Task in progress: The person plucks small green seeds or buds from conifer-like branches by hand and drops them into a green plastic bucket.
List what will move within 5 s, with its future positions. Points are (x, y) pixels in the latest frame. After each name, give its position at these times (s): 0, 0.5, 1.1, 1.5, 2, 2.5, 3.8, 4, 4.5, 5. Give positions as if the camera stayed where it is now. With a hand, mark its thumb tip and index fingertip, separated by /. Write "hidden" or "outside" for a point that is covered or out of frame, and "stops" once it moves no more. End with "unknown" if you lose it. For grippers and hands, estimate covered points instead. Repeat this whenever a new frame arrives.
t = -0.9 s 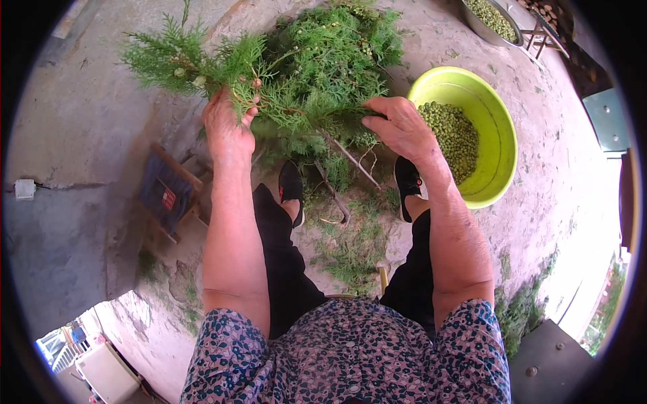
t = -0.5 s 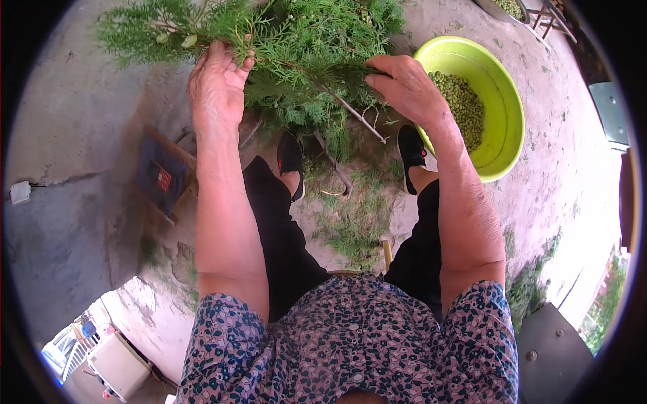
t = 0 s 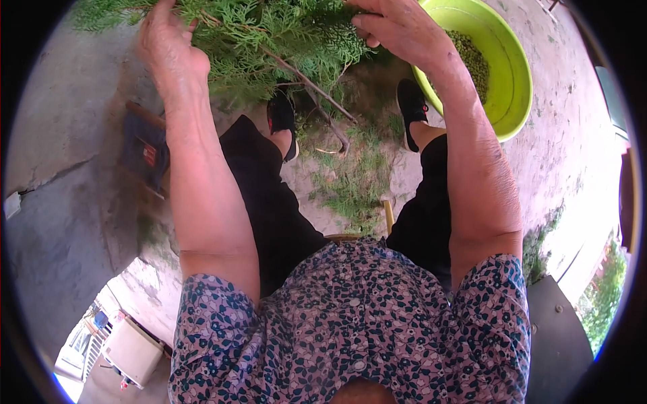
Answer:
green conifer branch with buds: (238, 32) (251, 55) (278, 67) (289, 40) (297, 34) (297, 32) (314, 37) (316, 39) (306, 39) (303, 30)
left hand: (159, 5)/(160, 0) outside outside outside (308, 7)/outside (322, 17)/(317, 6) (339, 22)/(333, 14) (331, 9)/(324, 5) (318, 10)/(314, 3) (330, 17)/(331, 10)
right hand: (362, 28)/(364, 18) (352, 13)/(348, 4) outside (333, 5)/outside (328, 9)/outside (331, 8)/(328, 9) (353, 12)/outside (354, 15)/(354, 8) outside (344, 8)/outside

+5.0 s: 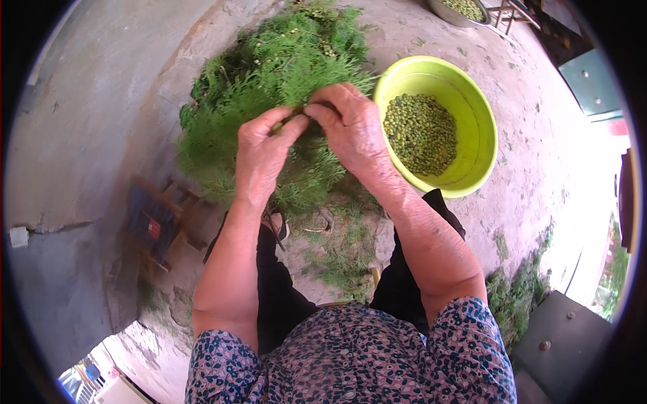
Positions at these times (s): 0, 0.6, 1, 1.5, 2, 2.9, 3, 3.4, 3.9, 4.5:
green conifer branch with buds: (283, 131) (286, 138) (287, 138) (290, 139) (306, 143) (272, 145) (273, 145) (297, 144) (274, 128) (223, 164)
left hand: (304, 118)/(304, 110) (294, 126)/(297, 117) (287, 112)/(284, 111) (321, 131)/(306, 108) (311, 125)/(309, 130) (318, 136)/(317, 134) (322, 135)/(321, 131) (325, 137)/(319, 127) (217, 92)/(239, 83) (131, 134)/(142, 145)
right hand: (314, 109)/(319, 100) (301, 120)/(312, 119) (364, 67)/(341, 66) (319, 120)/(313, 108) (348, 90)/(345, 88) (319, 119)/(317, 114) (323, 111)/(323, 108) (372, 72)/(359, 71) (444, 76)/(433, 75) (356, 111)/(346, 111)

